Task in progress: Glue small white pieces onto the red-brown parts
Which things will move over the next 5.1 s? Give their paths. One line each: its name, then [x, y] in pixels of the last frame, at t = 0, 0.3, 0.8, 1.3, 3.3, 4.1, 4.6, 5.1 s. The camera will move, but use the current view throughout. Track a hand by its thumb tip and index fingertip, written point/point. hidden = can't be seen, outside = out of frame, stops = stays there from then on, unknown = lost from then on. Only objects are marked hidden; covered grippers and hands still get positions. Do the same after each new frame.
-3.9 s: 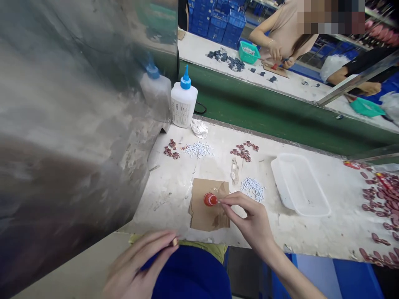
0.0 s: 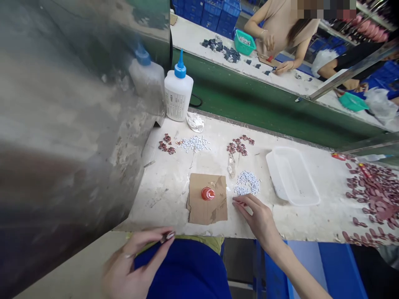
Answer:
red-brown part: hidden [185, 213] [191, 211] [193, 211] [224, 140] stops
small white piece: hidden [235, 200] [231, 196] [214, 193] hidden hidden hidden hidden
small white piece: hidden hidden hidden hidden hidden [234, 189] [220, 196] [213, 194]
right hand: [238, 203]/[234, 202] [241, 204]/[236, 203] [234, 199]/[233, 201] [221, 196]/[214, 196] [238, 151]/[236, 146] [238, 191]/[235, 192] [225, 198]/[223, 200] [221, 198]/[213, 197]

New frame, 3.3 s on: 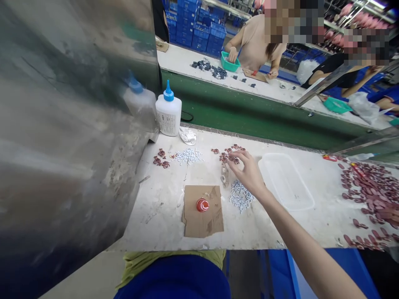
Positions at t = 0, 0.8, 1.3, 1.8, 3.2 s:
red-brown part: hidden hidden hidden [151, 256] [197, 236]
small white piece: hidden [229, 198] [214, 206] [206, 205] [205, 227]
right hand: [229, 161]/[227, 156] [232, 200]/[230, 201] [219, 208]/[216, 210] [215, 208]/[207, 208] [210, 232]/[207, 229]

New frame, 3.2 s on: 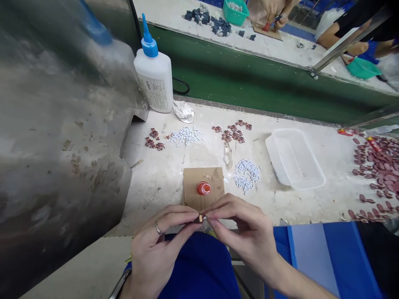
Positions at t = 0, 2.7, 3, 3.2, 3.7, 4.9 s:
red-brown part: [198, 218] [220, 119] stops
red-brown part: hidden hidden [158, 232] [162, 224] [169, 207] [195, 217]
small white piece: hidden hidden [232, 185] [216, 189] [209, 189] [198, 219]
right hand: [211, 222]/[207, 222] [234, 189]/[235, 189] [234, 190]/[232, 192] [222, 192]/[220, 193] [215, 190]/[208, 192] [204, 222]/[200, 225]

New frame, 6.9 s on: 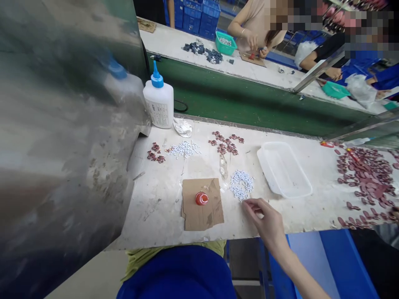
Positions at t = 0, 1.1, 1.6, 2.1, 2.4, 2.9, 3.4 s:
red-brown part: hidden hidden [175, 233] [187, 229] [184, 239] [188, 245] [193, 240]
small white piece: hidden [205, 199] [209, 203] [214, 214] [217, 215] [205, 238] [198, 239]
right hand: [245, 202]/[244, 205] [213, 202]/[206, 201] [215, 207]/[210, 207] [215, 217]/[214, 217] [216, 217]/[218, 216] [209, 243]/[206, 246] [205, 243]/[195, 245]

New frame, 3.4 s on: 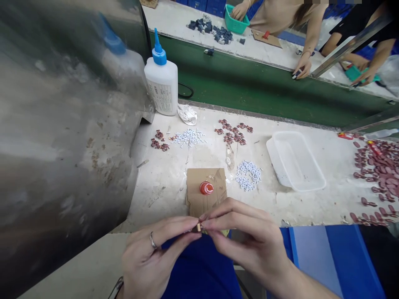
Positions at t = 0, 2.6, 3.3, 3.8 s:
red-brown part: [196, 228] [232, 120] stops
red-brown part: hidden [151, 249] [189, 215] [196, 216]
small white piece: hidden [216, 191] [213, 195] [203, 215]
left hand: [194, 233]/[198, 227] [153, 257]/[146, 252] [190, 218]/[192, 211] [197, 219]/[201, 214]
right hand: [209, 231]/[199, 233] [218, 192]/[217, 193] [219, 199]/[214, 199] [211, 219]/[203, 218]

